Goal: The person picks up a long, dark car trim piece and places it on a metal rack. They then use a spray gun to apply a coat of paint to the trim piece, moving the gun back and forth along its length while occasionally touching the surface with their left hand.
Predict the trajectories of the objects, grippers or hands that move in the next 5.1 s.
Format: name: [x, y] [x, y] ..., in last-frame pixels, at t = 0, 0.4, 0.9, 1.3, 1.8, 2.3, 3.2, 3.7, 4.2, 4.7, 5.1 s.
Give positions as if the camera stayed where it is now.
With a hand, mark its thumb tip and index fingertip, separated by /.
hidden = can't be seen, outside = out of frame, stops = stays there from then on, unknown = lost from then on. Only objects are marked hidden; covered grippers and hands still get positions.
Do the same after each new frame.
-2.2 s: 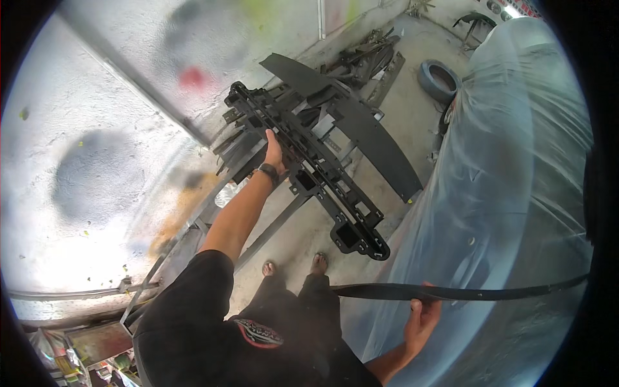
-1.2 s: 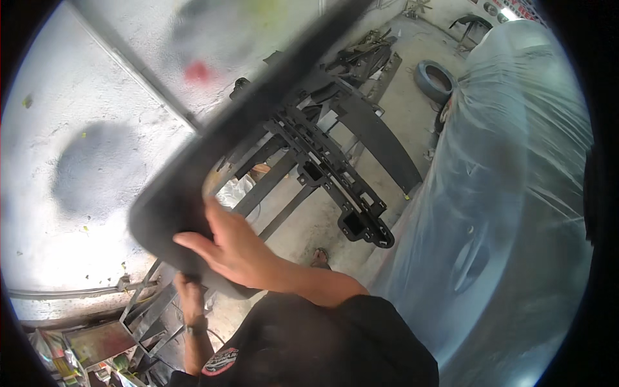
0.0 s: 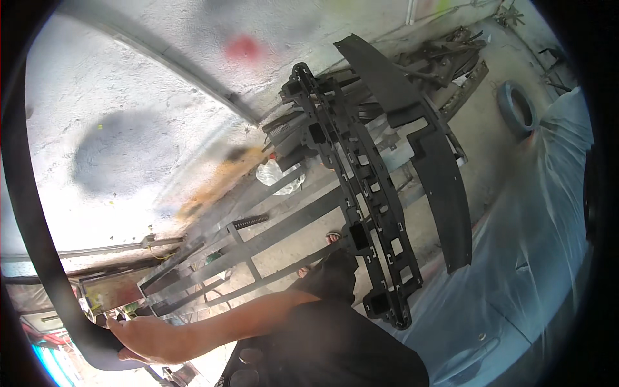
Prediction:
long dark curved car trim piece: [97, 346] [98, 349] [96, 365] [112, 386] [167, 307] [177, 302] hidden hidden hidden hidden [179, 301]
metal spray gun with paint cup: hidden hidden hidden [135, 334] [135, 334] [135, 334] [135, 334] [135, 334] [143, 333] [125, 354] [120, 370]
left hand: [170, 331]/[184, 315] [205, 319]/[222, 322] [263, 340]/[272, 344] [255, 332]/[267, 330] [244, 332]/[253, 330] [237, 343]/[247, 342] [199, 368]/[208, 365] [174, 382]/[179, 375] [160, 385]/[162, 379] [140, 364]/[139, 358] [136, 361]/[134, 354]
right hand: [127, 357]/[113, 319] [135, 364]/[114, 322] [123, 363]/[112, 335] [105, 350]/[105, 336] [162, 298]/[164, 286] [174, 287]/[167, 276] [149, 343]/[149, 340] [150, 332]/[150, 323] [156, 329]/[157, 326] [147, 350]/[148, 349] [147, 364]/[148, 362]

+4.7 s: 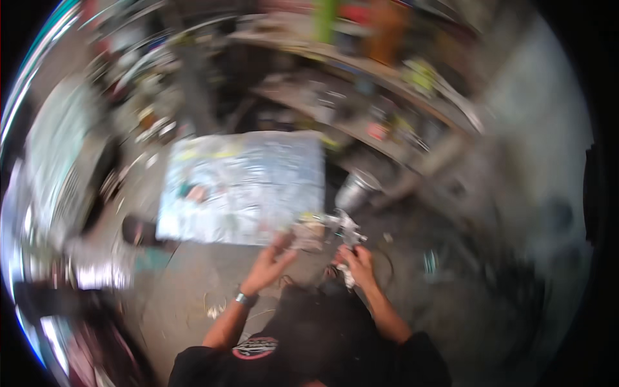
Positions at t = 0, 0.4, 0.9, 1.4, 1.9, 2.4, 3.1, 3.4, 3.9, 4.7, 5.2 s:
metal spray gun with paint cup: [348, 215] [486, 305] [523, 327] [518, 305] [524, 309] [530, 330] [532, 320] [532, 323] [537, 327] stops
left hand: [294, 253]/[290, 233] [426, 291]/[434, 274] [489, 322]/[487, 324] [486, 287]/[479, 286] [481, 298]/[473, 298] [499, 329]/[487, 330] [498, 322]/[507, 311] [499, 321]/[509, 311] [509, 325]/[516, 308] [509, 324]/[516, 313] [503, 347]/[501, 347]
right hand: [341, 251]/[340, 251] [409, 309]/[405, 306] [473, 345]/[464, 326] [496, 332]/[485, 317] [500, 320]/[490, 319] [508, 337]/[502, 337] [515, 336]/[506, 331] [513, 332]/[507, 333] [518, 333]/[512, 334] [517, 328]/[511, 329] [520, 331]/[514, 329]

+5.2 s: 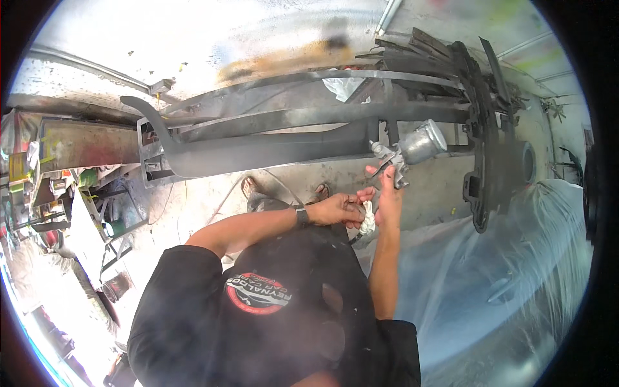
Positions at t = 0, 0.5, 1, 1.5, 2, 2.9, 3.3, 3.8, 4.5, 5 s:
metal spray gun with paint cup: [401, 157] [400, 164] [400, 159] [386, 159] [386, 157] [232, 142] [210, 139] [303, 133] [328, 165] [240, 163]
left hand: [361, 218]/[362, 216] [360, 218]/[358, 222] [340, 167]/[346, 142] [354, 155]/[357, 124] [334, 160]/[342, 128] [224, 226]/[235, 229] [214, 215]/[228, 224] [216, 209]/[227, 221] [223, 208]/[229, 220] [210, 211]/[221, 226]
right hand: [393, 166]/[380, 163] [393, 172]/[380, 171] [383, 168]/[377, 169] [372, 173]/[364, 175] [371, 171]/[363, 172] [227, 166]/[234, 172] [205, 161]/[214, 165] [288, 152]/[292, 160] [313, 186]/[316, 192] [235, 190]/[246, 190]

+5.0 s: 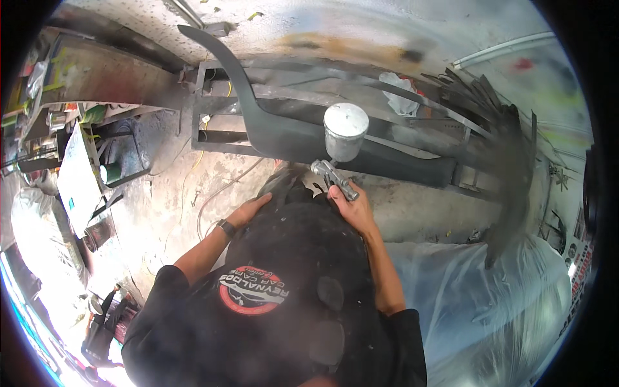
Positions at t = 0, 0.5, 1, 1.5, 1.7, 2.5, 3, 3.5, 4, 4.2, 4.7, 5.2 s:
metal spray gun with paint cup: [338, 160] [419, 182] [459, 199] [458, 171] [446, 166] [300, 101] [297, 102] [288, 83] [263, 78] [252, 71] [233, 53] [223, 39]
left hand: [270, 194]/[269, 208] [286, 197]/[280, 202] [298, 199]/[288, 199] [305, 202]/[290, 204] [309, 202]/[292, 205] [255, 198]/[252, 201] [257, 164]/[251, 143] [263, 141]/[264, 113] [259, 129]/[267, 104] [253, 124]/[263, 100] [231, 70]/[238, 45] [241, 90]/[250, 68]
right hand: [331, 188]/[333, 188] [407, 195]/[397, 196] [452, 201]/[439, 201] [453, 180]/[438, 183] [441, 176]/[426, 180] [289, 119]/[289, 131] [286, 117]/[282, 133] [270, 97]/[268, 110] [247, 90]/[247, 102] [236, 83]/[239, 94] [217, 63]/[222, 78] [209, 50]/[213, 65]

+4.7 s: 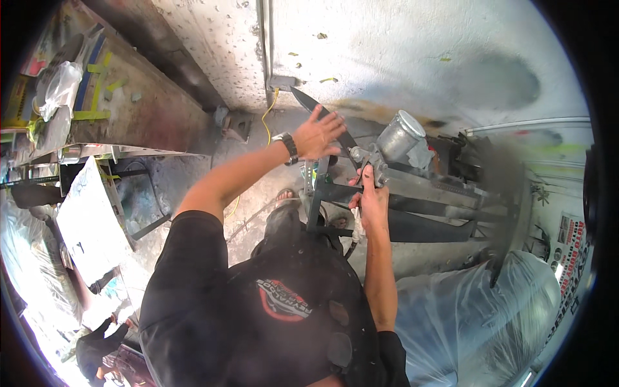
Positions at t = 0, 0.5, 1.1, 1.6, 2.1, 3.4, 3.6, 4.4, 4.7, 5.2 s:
metal spray gun with paint cup: [380, 157] [374, 141] [367, 130] [350, 117] [363, 129] [337, 104] [339, 105] [386, 157] [404, 208] [376, 232]
left hand: [337, 151]/[343, 124] [347, 174]/[355, 153] [308, 99]/[296, 86] [298, 99]/[288, 91] [335, 162]/[337, 139] [294, 109]/[299, 107] [295, 109]/[299, 107] [290, 113]/[299, 115] [271, 177]/[273, 179] [247, 237]/[251, 239]
right hand: [369, 165]/[358, 173] [364, 150]/[351, 158] [357, 139]/[346, 149] [337, 127]/[330, 139] [350, 137]/[341, 148] [321, 110]/[320, 124] [324, 111]/[322, 124] [374, 164]/[366, 174] [387, 215]/[378, 218] [358, 243]/[347, 239]

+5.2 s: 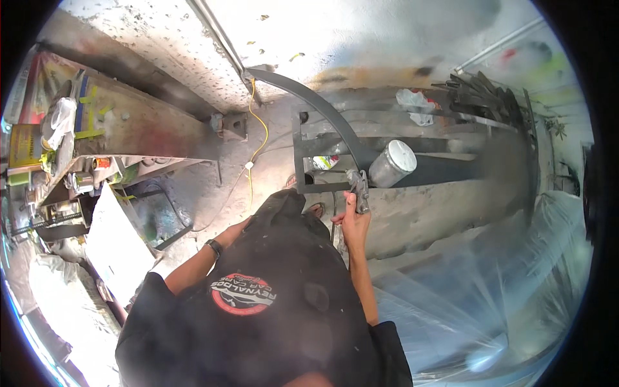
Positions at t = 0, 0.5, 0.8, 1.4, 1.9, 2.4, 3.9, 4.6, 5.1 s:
metal spray gun with paint cup: [371, 180] [369, 172] [349, 148] [288, 93] [309, 100] [382, 220] [467, 215] [497, 194] [499, 175]
left hand: [251, 219]/[258, 222] [241, 208]/[247, 215] [224, 199]/[230, 205] [212, 190]/[222, 198] [214, 188]/[224, 192] [231, 195]/[236, 202] [411, 210]/[418, 188] [453, 210]/[446, 207] [454, 184]/[462, 154]
right hand: [353, 194]/[344, 196] [348, 182]/[339, 183] [333, 149]/[325, 150] [269, 100]/[270, 109] [286, 106]/[285, 117] [365, 214]/[358, 213] [462, 219]/[446, 217] [493, 194]/[481, 197] [497, 182]/[486, 187]

